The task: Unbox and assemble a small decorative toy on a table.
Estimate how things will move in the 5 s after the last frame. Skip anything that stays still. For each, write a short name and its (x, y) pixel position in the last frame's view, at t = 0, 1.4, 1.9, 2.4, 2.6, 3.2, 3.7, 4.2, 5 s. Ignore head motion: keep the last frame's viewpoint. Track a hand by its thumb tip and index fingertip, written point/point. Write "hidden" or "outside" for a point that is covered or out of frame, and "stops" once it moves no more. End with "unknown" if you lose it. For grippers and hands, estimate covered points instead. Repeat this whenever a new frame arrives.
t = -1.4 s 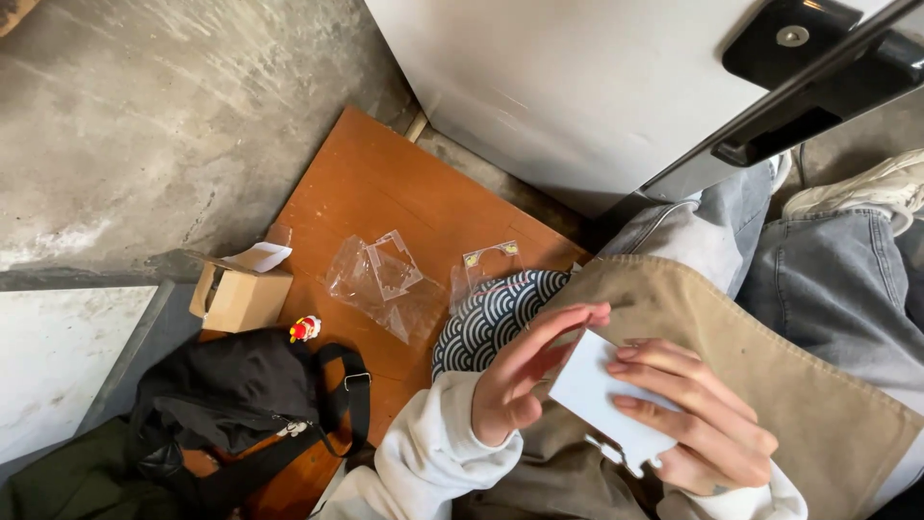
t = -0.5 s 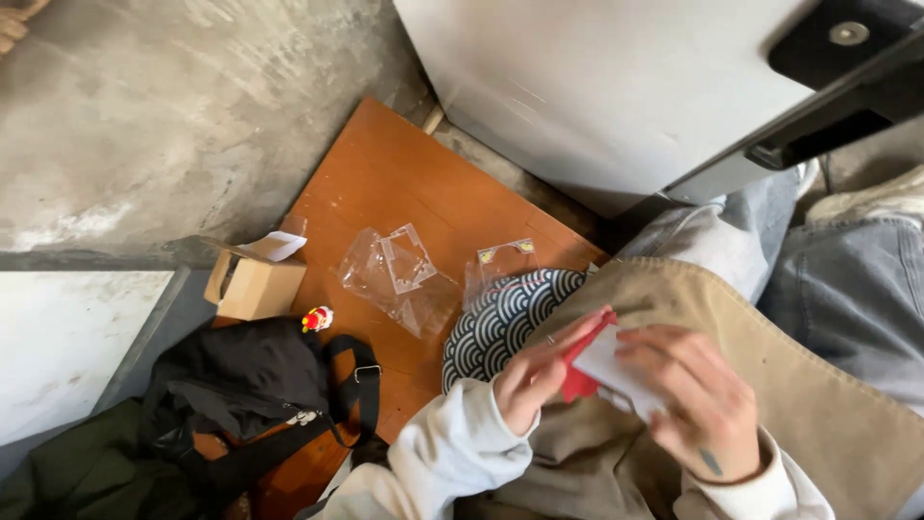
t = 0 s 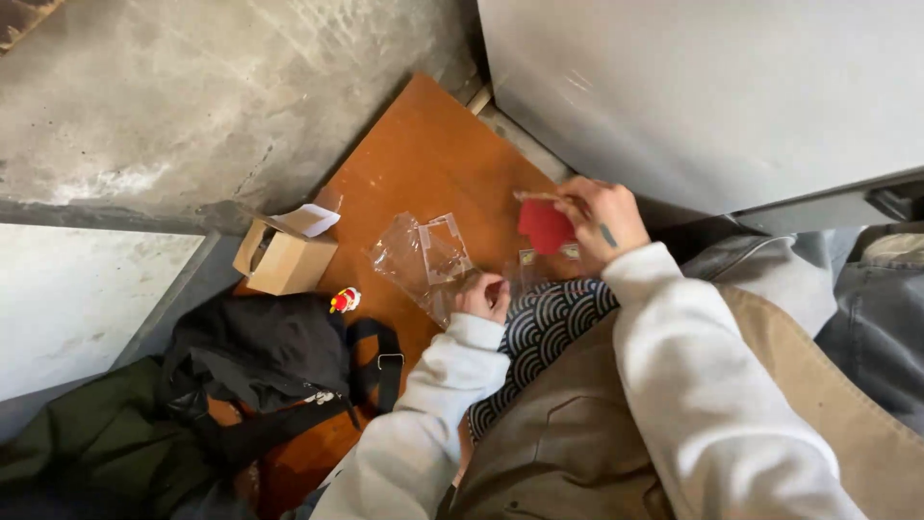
red toy shrine stand with yellow-roofed backdrop: (546, 221) (512, 218) stops
clear acrylic punch-out frame: (549, 264) (571, 316) (583, 325) (596, 317) (596, 314) (604, 314) (603, 322) (611, 335) (572, 325)
small gold ornament: (570, 250) (607, 293) (620, 302) (630, 294) (625, 287) (633, 295) (639, 299) (644, 313) (624, 312)
small gold ornament: (527, 256) (544, 292) (549, 299) (561, 293) (562, 295) (579, 294) (579, 298) (583, 309) (554, 293)
left hand: (509, 284)/(504, 281) (540, 298)/(543, 286) (542, 304)/(542, 303) (557, 298)/(554, 297) (556, 301)/(549, 302) (574, 293)/(574, 289) (575, 302)/(575, 300) (578, 310)/(578, 307) (546, 288)/(548, 287)
right hand: (561, 206)/(558, 196) (608, 298)/(606, 282) (626, 315)/(635, 280) (640, 295)/(647, 273) (635, 293)/(634, 276) (633, 299)/(624, 292) (636, 309)/(624, 304) (644, 323)/(627, 310) (640, 307)/(612, 308)

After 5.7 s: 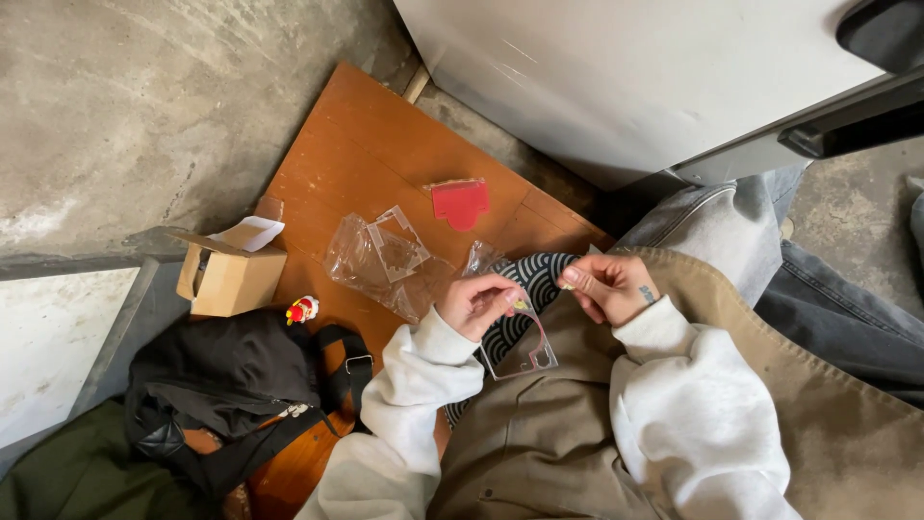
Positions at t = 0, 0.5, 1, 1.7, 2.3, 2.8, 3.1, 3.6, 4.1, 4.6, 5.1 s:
clear acrylic punch-out frame: (517, 338) (525, 338) (519, 334) (527, 340) (521, 332) (529, 310) (536, 304) (521, 302) (495, 306) (436, 288) (454, 292)
small gold ornament: (564, 285) hidden hidden hidden hidden hidden hidden hidden hidden (552, 295) (574, 337)
small gold ornament: (518, 305) (530, 302) hidden hidden (540, 300) hidden hidden hidden hidden hidden hidden
left hand: (517, 293)/(523, 295) (518, 301)/(533, 288) (524, 303)/(521, 297) (535, 311)/(530, 307) (515, 297)/(520, 292) (542, 337)/(521, 295) (538, 336)/(523, 317) (513, 334)/(503, 316) (491, 335)/(478, 313) (450, 313)/(419, 280) (567, 351)/(568, 345)
right hand: (568, 269)/(565, 282) (553, 282)/(535, 287) (536, 309)/(526, 305) (545, 305)/(539, 295) (551, 306)/(541, 302) (560, 281)/(560, 284) (565, 284)/(566, 279) (552, 294)/(546, 288) (553, 291)/(546, 273) (558, 280)/(553, 281) (591, 326)/(583, 330)

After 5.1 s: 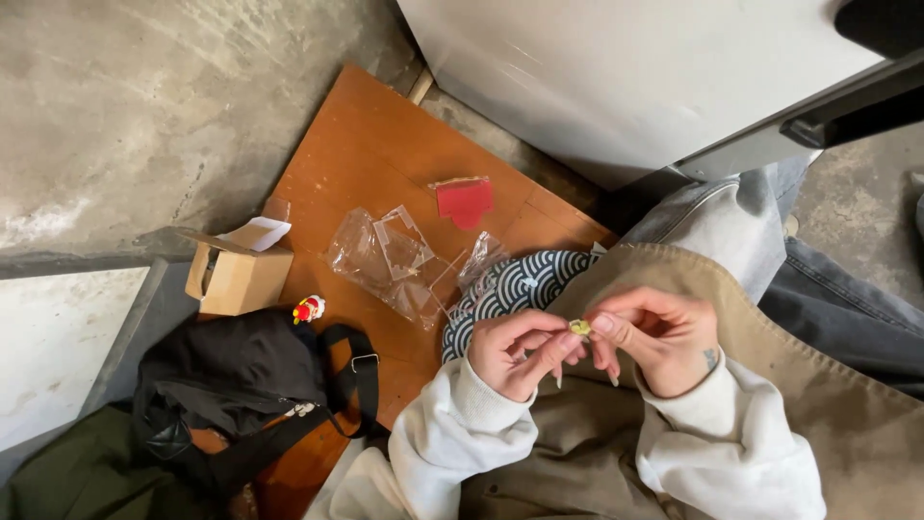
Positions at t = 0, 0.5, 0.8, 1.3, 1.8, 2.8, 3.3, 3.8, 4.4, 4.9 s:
small gold ornament: (579, 328) (606, 357) (598, 353) (603, 360) (604, 358) (607, 367) (603, 358) (609, 366) (593, 352) (587, 338)
left hand: (572, 341)/(573, 336) (596, 374)/(600, 347) (593, 371)/(592, 344) (597, 379)/(593, 351) (600, 370)/(595, 347) (589, 372)/(611, 377) (588, 368)/(600, 366) (593, 378)/(604, 370) (585, 356)/(588, 358) (577, 347)/(584, 339)
right hand: (596, 317)/(588, 321) (628, 346)/(620, 340) (619, 378)/(610, 364) (613, 382)/(610, 371) (617, 374)/(614, 371) (620, 362)/(612, 368) (612, 355)/(602, 357) (604, 366)/(613, 375) (593, 369)/(587, 351) (607, 327)/(599, 330)

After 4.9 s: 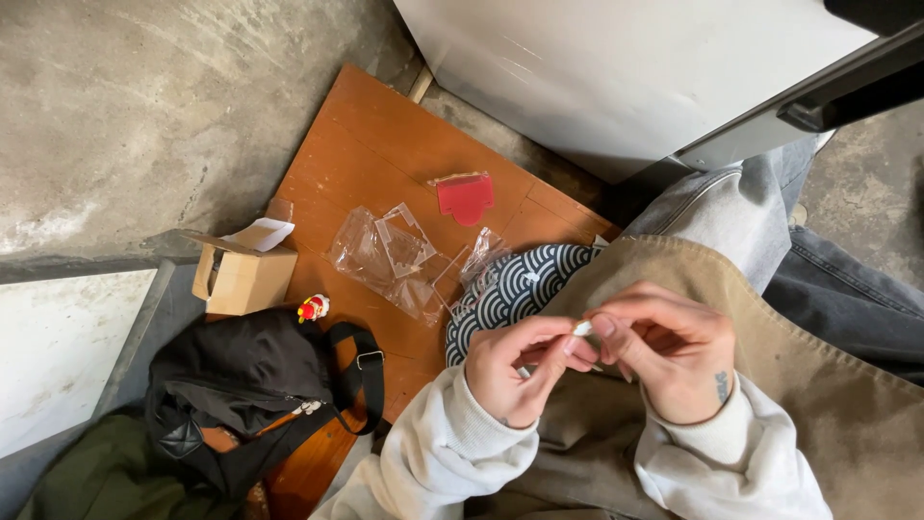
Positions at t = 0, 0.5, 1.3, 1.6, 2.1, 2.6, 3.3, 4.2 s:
small gold ornament: (582, 329) (570, 278) hidden hidden hidden hidden (537, 251) (542, 250)
left hand: (572, 339)/(580, 330) (500, 296)/(485, 308) (514, 274)/(522, 272) (509, 282)/(528, 275) (525, 281)/(521, 280) (542, 282)/(539, 277) (451, 222)/(439, 206) (455, 200)/(446, 188)
right hand: (602, 318)/(594, 321) (579, 266)/(573, 263) (568, 274)/(559, 274) (528, 293)/(533, 280) (563, 266)/(562, 260) (556, 270)/(550, 268) (544, 251)/(540, 249) (548, 246)/(546, 240)

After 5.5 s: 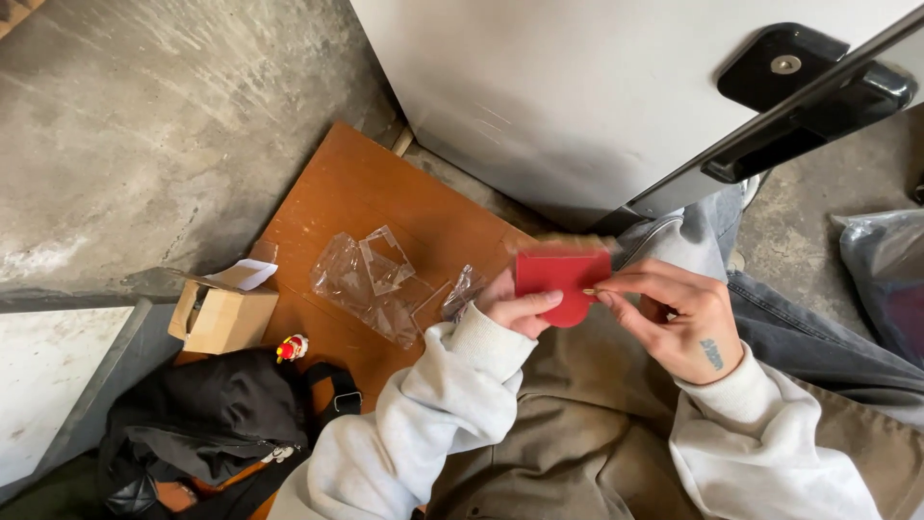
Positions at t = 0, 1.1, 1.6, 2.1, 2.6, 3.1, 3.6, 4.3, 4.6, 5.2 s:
red toy shrine stand with yellow-roofed backdrop: (562, 277) (566, 287) (580, 270) (621, 269) (628, 265) (644, 277) (637, 268) (634, 274) (627, 275) (616, 280)
small gold ornament: (589, 292) (598, 304) (610, 301) (621, 318) (615, 326) (616, 336) (612, 328) (618, 340) (605, 339) (596, 345)
left hand: (566, 289)/(558, 246) (558, 277)/(565, 252) (571, 291)/(574, 255) (594, 359)/(569, 250) (596, 328)/(590, 252) (585, 341)/(599, 257) (578, 338)/(572, 233) (602, 352)/(598, 240) (584, 338)/(579, 245) (558, 342)/(570, 264)
right hand: (604, 287)/(596, 288) (608, 319)/(601, 305) (631, 314)/(617, 297) (637, 327)/(630, 318) (630, 334)/(628, 336) (626, 345)/(623, 347) (624, 338)/(610, 338) (613, 362)/(626, 331) (596, 361)/(618, 327) (596, 374)/(613, 329)

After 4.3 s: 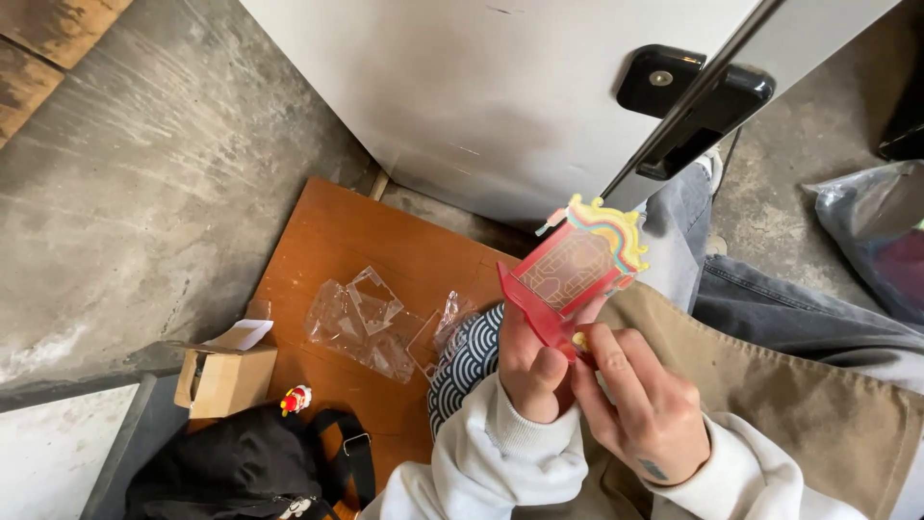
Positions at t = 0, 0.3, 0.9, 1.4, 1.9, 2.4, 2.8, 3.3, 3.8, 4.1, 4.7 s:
red toy shrine stand with yellow-roofed backdrop: (563, 277) (561, 279) (553, 285) (565, 287) (563, 280) (562, 280) (546, 281) (536, 285) (563, 302) (575, 319) (617, 331)
small gold ornament: (580, 341) (571, 342) (565, 349) (600, 343) (602, 335) (594, 338) (588, 336) (578, 336) (603, 356) (615, 369) hidden
small gold ornament: hidden hidden hidden hidden hidden hidden hidden (692, 336) (638, 343) (608, 343) (562, 385)
left hand: (556, 354)/(548, 250) (543, 344)/(535, 257) (526, 351)/(531, 275) (526, 348)/(562, 263) (528, 337)/(559, 260) (514, 332)/(568, 267) (511, 347)/(531, 255) (500, 354)/(513, 268) (537, 372)/(547, 264) (557, 402)/(579, 275) (578, 414)/(567, 297)
right hand: (580, 363)/(586, 331) (567, 364)/(581, 328) (570, 377)/(578, 331) (604, 366)/(593, 316) (608, 361)/(589, 312) (610, 368)/(593, 315) (627, 362)/(583, 301) (711, 352)/(654, 305) (657, 374)/(623, 342) (625, 364)/(604, 335) (588, 389)/(567, 387)

